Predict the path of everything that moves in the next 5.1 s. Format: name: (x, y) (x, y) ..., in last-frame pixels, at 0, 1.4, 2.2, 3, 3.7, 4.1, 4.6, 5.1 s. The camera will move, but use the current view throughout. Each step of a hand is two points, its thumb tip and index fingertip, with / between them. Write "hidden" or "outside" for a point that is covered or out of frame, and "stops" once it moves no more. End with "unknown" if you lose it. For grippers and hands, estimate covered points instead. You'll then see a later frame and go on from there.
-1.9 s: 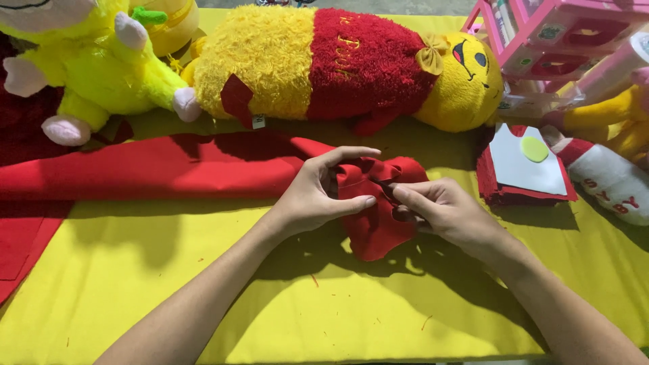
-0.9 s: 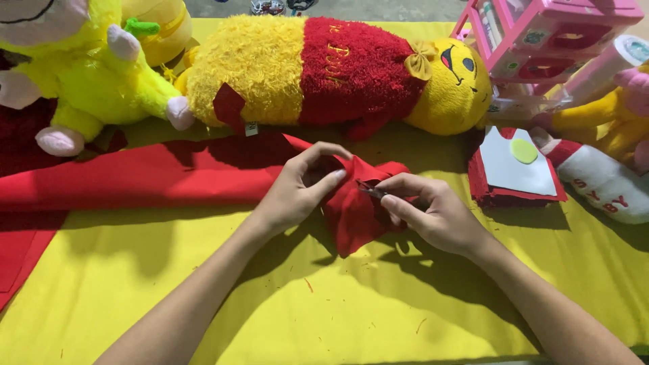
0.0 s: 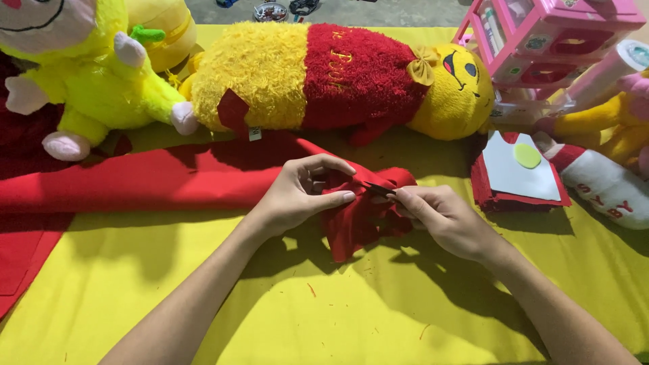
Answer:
small black thread snips: (385, 191) (380, 205) (381, 208) (377, 211) (376, 213) (375, 212) (374, 210) (377, 205)
left hand: (352, 197)/(355, 170) (352, 212)/(360, 176) (350, 218)/(362, 181) (345, 222)/(358, 185) (351, 225)/(365, 185) (352, 226)/(366, 183) (355, 221)/(365, 177) (359, 212)/(366, 169)
right hand: (402, 189)/(401, 224) (390, 204)/(397, 232) (392, 211)/(378, 225) (387, 214)/(402, 238) (386, 217)/(402, 241) (386, 216)/(388, 239) (387, 215)/(367, 212) (378, 205)/(358, 205)

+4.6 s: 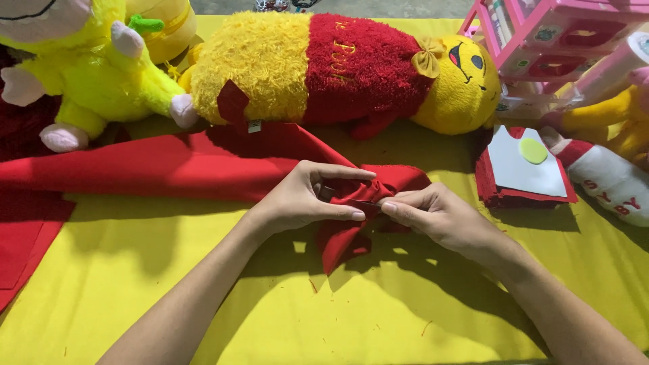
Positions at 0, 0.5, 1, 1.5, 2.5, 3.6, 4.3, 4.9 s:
small black thread snips: (377, 205) (380, 200) (386, 189) (385, 193) (380, 202) stops
left hand: (358, 217)/(369, 172) (363, 207)/(370, 164) (357, 188)/(352, 173) (359, 198)/(363, 176) (361, 209)/(372, 185) (364, 207)/(373, 179) (366, 208)/(373, 176) (370, 209)/(377, 176)
right hand: (391, 210)/(371, 207) (382, 201)/(362, 200) (394, 194)/(381, 206) (392, 197)/(372, 192) (384, 207)/(362, 201) (382, 206)/(363, 198) (384, 203)/(366, 210) (385, 203)/(370, 214)

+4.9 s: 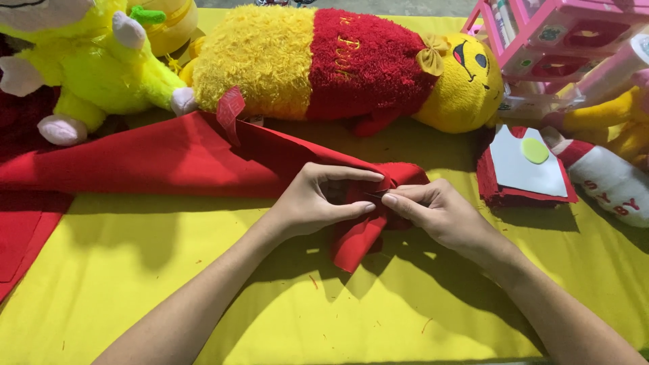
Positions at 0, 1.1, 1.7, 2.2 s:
small black thread snips: (379, 197) (378, 197) (378, 196) (413, 164)
left hand: (372, 206)/(379, 173) (374, 211)/(383, 172) (373, 211)/(384, 170) (354, 162)/(358, 144)
right hand: (386, 200)/(372, 211) (384, 201)/(390, 226) (382, 202)/(378, 223) (424, 161)/(401, 183)

